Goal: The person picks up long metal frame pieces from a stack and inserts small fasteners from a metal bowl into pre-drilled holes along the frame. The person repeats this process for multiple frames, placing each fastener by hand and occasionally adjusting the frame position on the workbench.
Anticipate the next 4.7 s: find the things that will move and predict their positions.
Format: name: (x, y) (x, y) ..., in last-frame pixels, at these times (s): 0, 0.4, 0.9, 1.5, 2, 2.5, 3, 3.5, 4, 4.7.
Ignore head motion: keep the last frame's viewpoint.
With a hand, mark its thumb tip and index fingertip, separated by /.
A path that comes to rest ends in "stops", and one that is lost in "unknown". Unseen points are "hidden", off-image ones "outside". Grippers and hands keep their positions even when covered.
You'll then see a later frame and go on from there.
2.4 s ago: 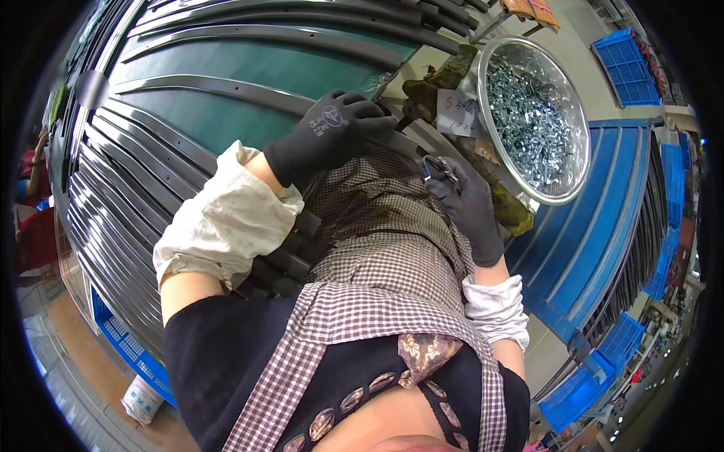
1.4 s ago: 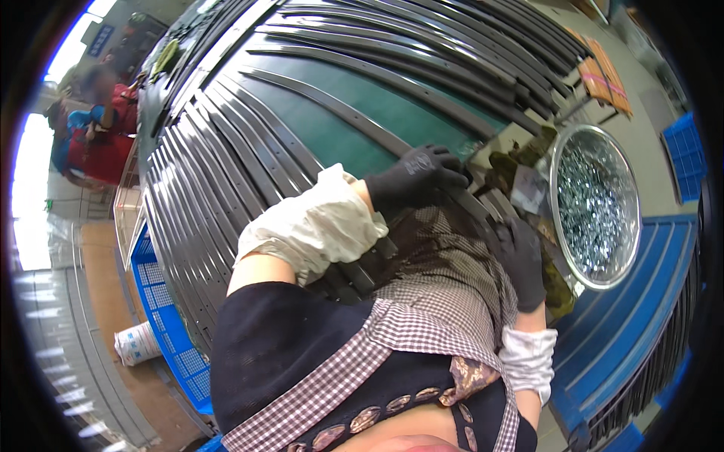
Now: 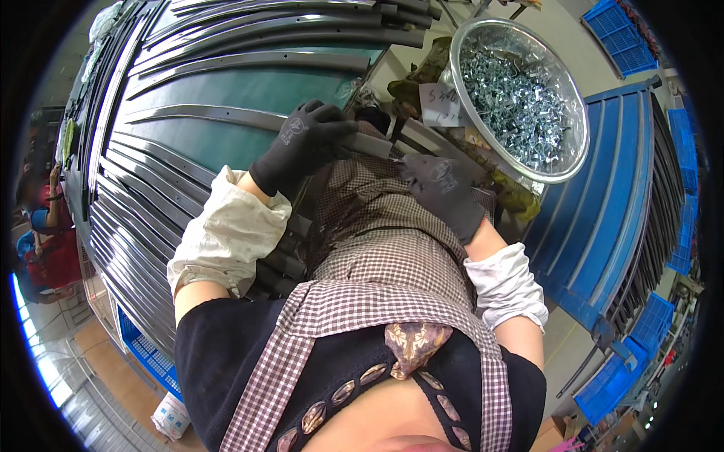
long curved dark metal frame strip: (243, 116) (209, 148) (208, 158) stops
long curved dark metal frame strip: (255, 59) (255, 59) (234, 71) (249, 101) (254, 100) (246, 99) stops
small metal insertion tool: (400, 162) hidden hidden hidden hidden hidden (399, 182) (408, 163) (402, 152) (394, 163)
left hand: (343, 156)/(358, 129) (314, 189)/(329, 169) (306, 82)/(308, 61) (325, 139)/(329, 109) (327, 139)/(332, 110) (346, 146)/(360, 117) (355, 199)/(377, 186) (360, 151)/(369, 116) (350, 152)/(363, 123) (348, 153)/(359, 126)
right hand: (406, 172)/(407, 163) (464, 144)/(469, 140) (509, 128)/(515, 125) (529, 119)/(530, 114) (547, 114)/(544, 109) (533, 110)/(534, 104) (384, 206)/(372, 186) (406, 178)/(408, 156) (393, 159)/(399, 143) (406, 177)/(404, 166)

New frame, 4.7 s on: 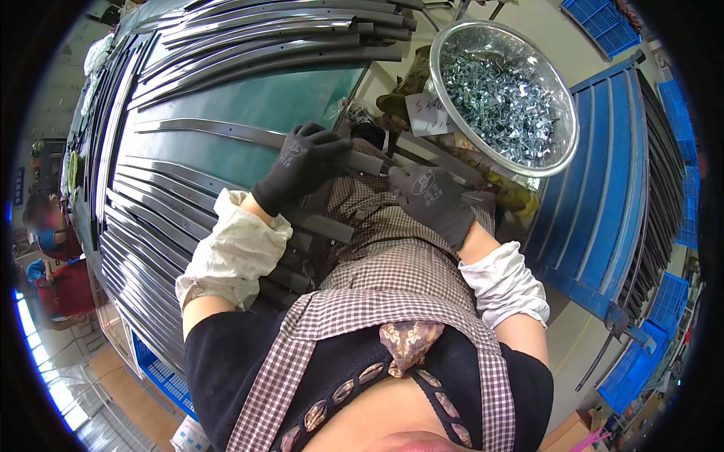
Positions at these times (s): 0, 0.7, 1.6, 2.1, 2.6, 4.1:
long curved dark metal frame strip: (240, 132) (215, 170) stops
long curved dark metal frame strip: (255, 66) (244, 71) (241, 131) (241, 133) (245, 133) (261, 136)
small metal insertion tool: (388, 175) hidden hidden hidden (400, 210) (412, 207)
left hand: (343, 170)/(350, 144) (299, 82)/(295, 55) (324, 145)/(323, 138) (381, 204)/(388, 178) (390, 209)/(387, 199) (360, 182)/(370, 152)
right hand: (401, 188)/(398, 177) (503, 137)/(511, 124) (544, 116)/(537, 117) (441, 161)/(433, 158) (393, 237)/(398, 184) (419, 211)/(420, 182)

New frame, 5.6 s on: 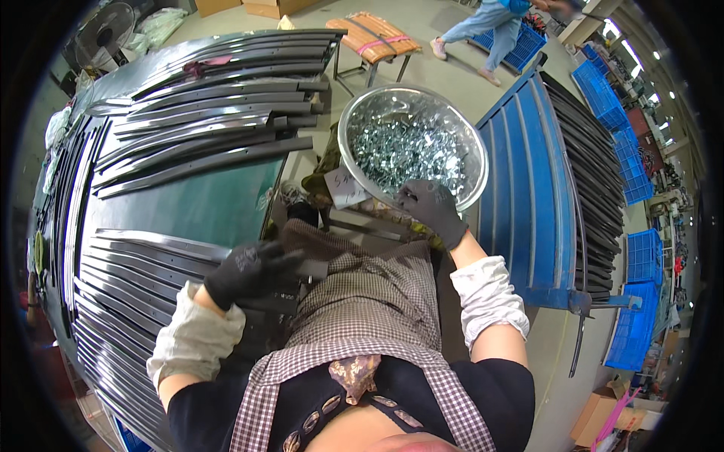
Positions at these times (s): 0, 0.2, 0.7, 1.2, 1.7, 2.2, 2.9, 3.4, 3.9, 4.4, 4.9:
long curved dark metal frame strip: (187, 247) (169, 293) (148, 306) stops
long curved dark metal frame strip: (204, 164) (204, 164) (198, 169) (202, 218) (198, 228) (215, 227) (210, 225) stops
small metal insertion tool: hidden hidden hidden hidden (440, 221) (345, 274) (353, 236) (344, 231) (349, 243) (348, 242) (343, 243)
left hand: (285, 283)/(301, 255) (271, 325)/(286, 299) (230, 181)/(224, 147) (247, 225)/(244, 209) (241, 238)/(239, 231) (319, 291)/(328, 275) (309, 245)/(313, 209) (301, 249)/(304, 225) (301, 249)/(305, 223) (302, 250)/(305, 224) (300, 247)/(304, 229)
right hand: (396, 199)/(404, 195) (407, 181)/(418, 161) (413, 174)/(417, 172) (423, 170)/(425, 173) (425, 172)/(421, 169) (337, 290)/(331, 284) (362, 247)/(359, 225) (341, 238)/(342, 228) (361, 251)/(359, 243) (359, 248)/(358, 240) (347, 252)/(349, 245)

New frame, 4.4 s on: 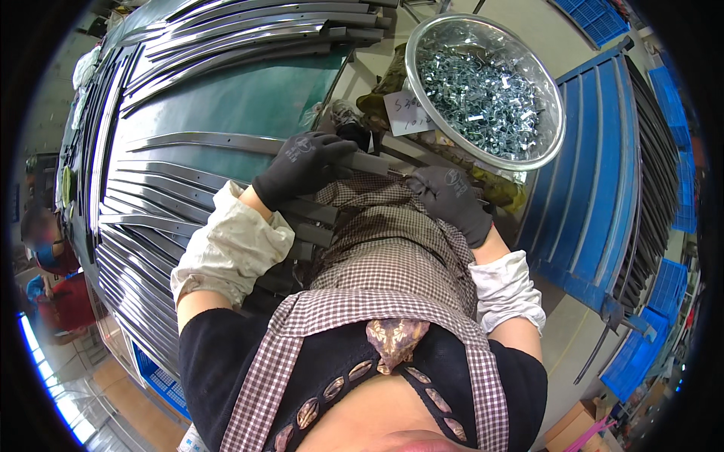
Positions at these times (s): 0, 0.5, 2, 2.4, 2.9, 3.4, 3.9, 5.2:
long curved dark metal frame strip: (243, 142) (243, 142) (192, 175) stops
long curved dark metal frame strip: (221, 63) (221, 63) (213, 71) (217, 92) (209, 129) (225, 124) stops
small metal insertion tool: (402, 175) (395, 174) hidden hidden hidden hidden hidden (389, 167)
left hand: (347, 175)/(356, 147) (346, 172)/(353, 153) (301, 56)/(295, 40) (316, 94)/(315, 77) (329, 130)/(333, 115) (324, 154)/(331, 124) (322, 147)/(328, 123) (342, 165)/(351, 135)
right hand: (412, 184)/(413, 175) (398, 186)/(402, 178) (538, 343)/(557, 327) (535, 355)/(554, 335) (531, 337)/(537, 324) (486, 128)/(498, 111) (500, 117)/(503, 114) (386, 190)/(387, 163)

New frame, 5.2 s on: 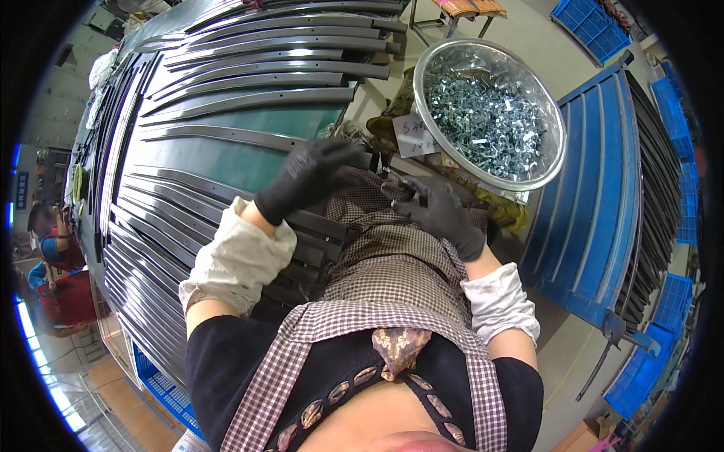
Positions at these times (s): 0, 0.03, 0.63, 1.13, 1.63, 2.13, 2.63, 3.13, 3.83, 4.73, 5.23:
long curved dark metal frame strip: (243, 136) (243, 135) (243, 142) (243, 141) (238, 151) (203, 183) (212, 179) stops
long curved dark metal frame strip: (243, 98) (243, 98) (243, 98) (243, 98) (243, 98) (243, 98) (238, 113) (233, 125) (237, 139) (238, 138) (245, 140)
small metal insertion tool: (396, 188) (397, 184) (385, 168) (397, 184) hidden hidden hidden (418, 160) (367, 195) (387, 169) (391, 166)
left hand: (352, 185)/(362, 156) (348, 174)/(356, 144) (349, 184)/(355, 160) (349, 181)/(356, 158) (353, 193)/(373, 174) (299, 228)/(308, 207) (300, 120)/(301, 100) (311, 146)/(303, 131) (341, 224)/(352, 211) (338, 167)/(344, 145) (336, 163)/(344, 143)
right hand: (393, 209)/(394, 183) (393, 203)/(396, 178) (383, 178)/(385, 171) (395, 194)/(397, 186) (472, 167)/(473, 159) (489, 146)/(491, 134) (506, 135)/(511, 134) (429, 148)/(426, 140) (365, 226)/(358, 188) (390, 178)/(387, 154) (395, 166)/(406, 161)

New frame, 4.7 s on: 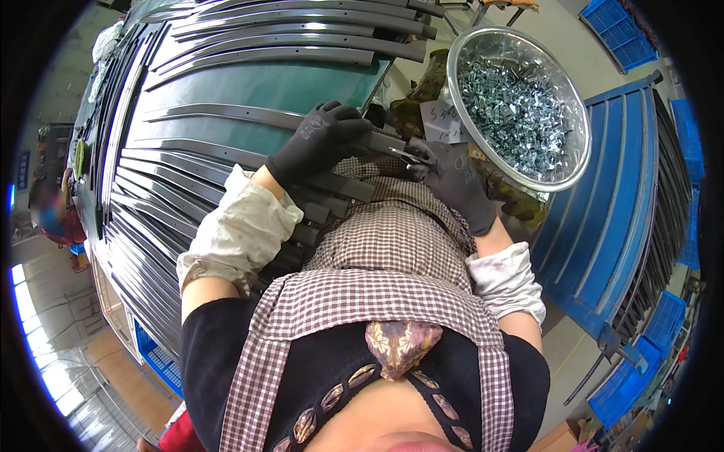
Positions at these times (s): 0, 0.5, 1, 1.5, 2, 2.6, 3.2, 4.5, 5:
long curved dark metal frame strip: (255, 114) (260, 116) (257, 114) (224, 125) (210, 143) stops
long curved dark metal frame strip: (260, 53) (260, 53) (260, 53) (260, 53) (259, 56) (242, 92) (261, 96) (265, 95) (258, 100)
small metal insertion tool: (412, 157) (416, 154) (410, 156) hidden hidden hidden hidden (421, 156) (413, 136)
left hand: (361, 150)/(369, 128) (359, 145)/(369, 126) (358, 143)/(369, 124) (307, 154)/(308, 137) (323, 75)/(322, 61) (371, 136)/(373, 116) (385, 155)/(391, 138) (361, 143)/(375, 115) (359, 138)/(369, 116)
right hand: (414, 166)/(413, 141) (421, 155)/(432, 150) (412, 165)/(421, 163) (505, 139)/(513, 133) (522, 140)/(527, 139) (556, 109)/(559, 114) (552, 132)/(555, 135) (418, 172)/(424, 147) (409, 146)/(412, 139)

